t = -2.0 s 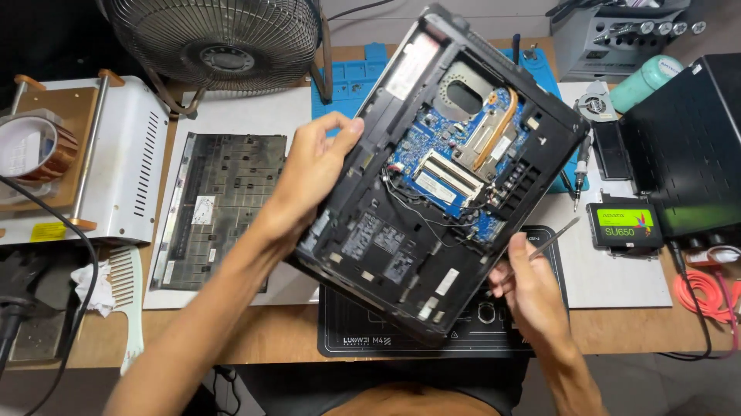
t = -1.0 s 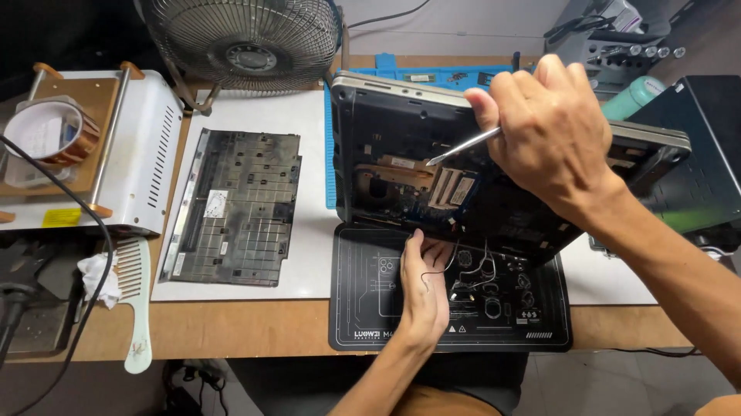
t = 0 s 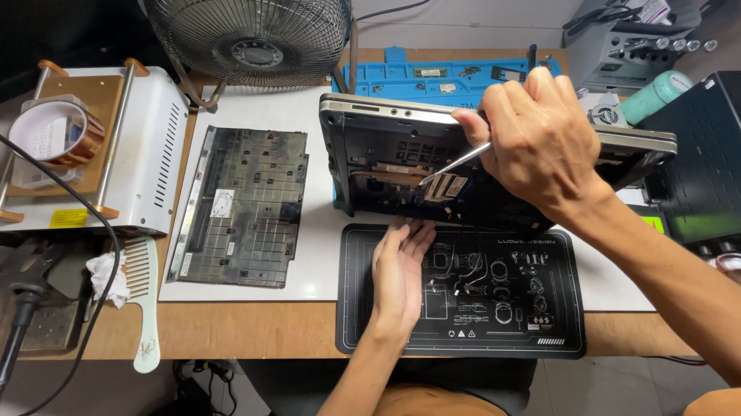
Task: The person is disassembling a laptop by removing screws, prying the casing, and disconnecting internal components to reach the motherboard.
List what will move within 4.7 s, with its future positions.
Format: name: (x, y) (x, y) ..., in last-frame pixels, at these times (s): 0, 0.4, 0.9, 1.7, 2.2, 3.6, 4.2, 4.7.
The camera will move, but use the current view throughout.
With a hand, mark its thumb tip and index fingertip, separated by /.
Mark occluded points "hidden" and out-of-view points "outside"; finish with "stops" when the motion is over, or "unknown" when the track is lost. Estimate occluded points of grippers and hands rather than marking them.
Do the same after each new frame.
grey HP laptop: (475, 173) (476, 172) (468, 196) (466, 194) (458, 196) (453, 202) (450, 205) (440, 200)
metal pry tool: (465, 158) (471, 167) (512, 205) (517, 140) (502, 69) (580, 124) (550, 115) (527, 124)
silver palm rest cover with touchpad: hidden hidden hidden hidden (474, 222) (463, 244) (467, 235) (469, 218)
left hand: (407, 229)/(413, 222) (395, 228)/(345, 190) (428, 201)/(432, 163) (449, 213)/(444, 185) (455, 241)/(439, 219) (433, 262)/(424, 252) (441, 265)/(418, 226) (438, 228)/(410, 199)
right hand: (452, 117)/(505, 128) (459, 126)/(504, 134) (489, 190)/(494, 177) (514, 161)/(509, 150) (495, 85)/(527, 87) (569, 130)/(568, 152) (534, 129)/(549, 145) (509, 142)/(516, 133)

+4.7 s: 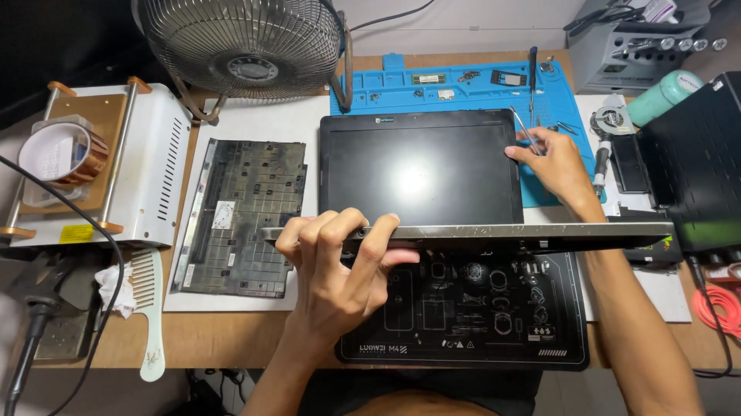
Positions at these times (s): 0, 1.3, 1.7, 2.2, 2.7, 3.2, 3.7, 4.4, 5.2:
grey HP laptop: (434, 214) (445, 172) (449, 170) (458, 179) (430, 176) (429, 174) (429, 175) (429, 172) (460, 176)
metal pry tool: (526, 132) (616, 159) (602, 156) (734, 138) (737, 110) (719, 93) (710, 119) (688, 100) (692, 81)
silver palm rest cover with touchpad: (463, 231) (450, 99) (454, 101) (397, 110) (440, 107) (442, 107) (441, 108) (435, 108) (481, 99)
left hand: (422, 250)/(394, 222) (407, 122)/(388, 104) (408, 124)/(400, 104) (518, 133)/(496, 106) (593, 141)/(550, 100) (593, 138)/(549, 106) (592, 140)/(551, 107) (591, 139)/(549, 105) (511, 143)/(499, 92)
right hand: (507, 150)/(515, 140) (585, 166)/(595, 163) (572, 170)/(574, 167) (689, 126)/(715, 126) (645, 95)/(668, 101) (635, 89)/(654, 95) (628, 97)/(627, 103) (623, 90)/(626, 98) (644, 75)/(647, 82)

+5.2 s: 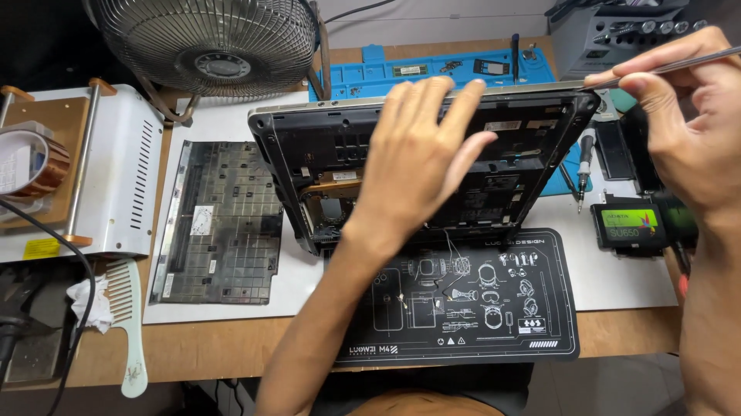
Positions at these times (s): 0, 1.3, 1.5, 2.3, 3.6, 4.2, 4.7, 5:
grey HP laptop: (440, 173) (408, 172) (405, 174) (409, 175) (425, 175) (431, 169) (425, 167) (423, 167)
metal pry tool: (671, 67) (458, 102) (441, 144) (462, 69) (685, 76) (567, 180) hidden hidden
silver palm rest cover with touchpad: (457, 92) (364, 104) (361, 104) (361, 108) (427, 99) (431, 94) stops
left hand: (491, 137)/(476, 85) (346, 145)/(305, 106) (347, 144)/(305, 110) (341, 152)/(313, 119) (333, 147)/(308, 118) (342, 149)/(310, 111) (356, 196)/(308, 109) (359, 193)/(310, 109)
right hand: (622, 63)/(626, 69) (394, 103)/(399, 100) (379, 122)/(380, 121) (381, 98)/(388, 92) (734, 49)/(687, 72) (589, 181)/(568, 173) (565, 183)/(566, 185) (570, 184)/(570, 184)

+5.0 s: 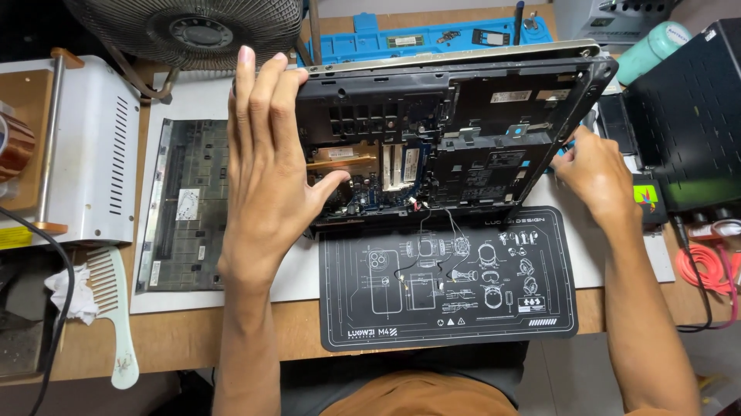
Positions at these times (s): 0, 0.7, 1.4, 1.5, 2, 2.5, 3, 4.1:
metal pry tool: hidden hidden hidden hidden (582, 130) (675, 63) (634, 56) (629, 14)
silver palm rest cover with touchpad: (434, 57) (429, 56) (430, 56) (430, 57) (439, 56) (441, 58) (426, 99) (428, 61)
left hand: (359, 171)/(305, 76) (357, 172)/(302, 78) (357, 173)/(303, 79) (356, 172)/(304, 78) (357, 172)/(303, 73) (361, 171)/(302, 76) (351, 189)/(301, 122) (371, 156)/(332, 76)
right hand: (573, 161)/(573, 161) (561, 137)/(566, 149) (574, 131)/(578, 135) (572, 133)/(576, 135) (573, 130)/(580, 152) (678, 88)/(662, 94) (597, 92)/(605, 107) (604, 48)/(581, 79)

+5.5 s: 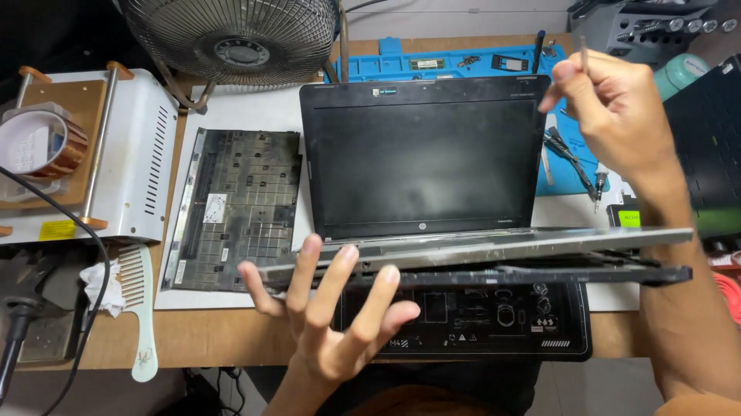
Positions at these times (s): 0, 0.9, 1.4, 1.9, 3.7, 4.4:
grey HP laptop: (434, 220) (428, 248) (420, 274) (432, 257) (416, 131) (438, 117)
metal pry tool: (584, 58) (470, 104) (498, 259) (554, 334) hidden (616, 69)
silver palm rest cover with touchpad: (452, 247) (448, 299) (430, 327) (440, 318) (432, 197) (434, 201)
left hand: (417, 308)/(393, 275) (388, 378)/(247, 345) unknown
right hand: (559, 64)/(547, 104) (440, 114)/(467, 110) (475, 225)/(489, 224) (511, 247)/(510, 230) outside/(531, 14) (626, 22)/(574, 54)

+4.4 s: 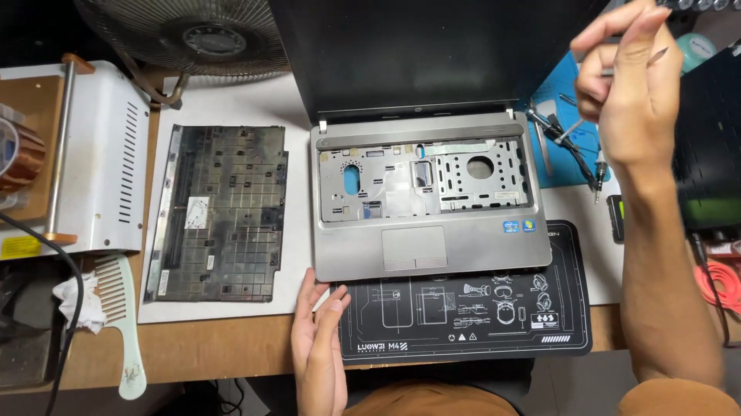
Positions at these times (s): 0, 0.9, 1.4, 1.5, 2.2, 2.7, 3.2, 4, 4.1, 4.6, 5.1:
metal pry tool: (637, 65) (556, 191) (552, 180) (553, 180) (553, 180) (553, 181) (554, 183) (555, 181) (554, 180) (584, 200) (592, 208)
silver palm rest cover with touchpad: (428, 199) (428, 199) (428, 199) (428, 199) (428, 199) (428, 199) (428, 199) (428, 199) (431, 198) (438, 193) (442, 192)
left hand: (333, 303)/(310, 271) (345, 212)/(340, 187) (398, 142)/(418, 155) (402, 137)/(420, 153) (402, 139)/(421, 154) (430, 145)/(436, 155) (440, 140)/(442, 158) (433, 151)/(438, 143) (437, 144)/(443, 138) (424, 162)/(410, 143) (427, 299)/(396, 222)
right hand: (654, 12)/(588, 46) (527, 192)/(538, 191) (527, 185)/(540, 183) (528, 185)/(540, 184) (527, 185)/(539, 187) (527, 185)/(539, 185) (531, 185)/(540, 186) (530, 185)/(541, 185) (529, 184)/(540, 184) (534, 182)/(540, 193) (541, 182)/(549, 187)

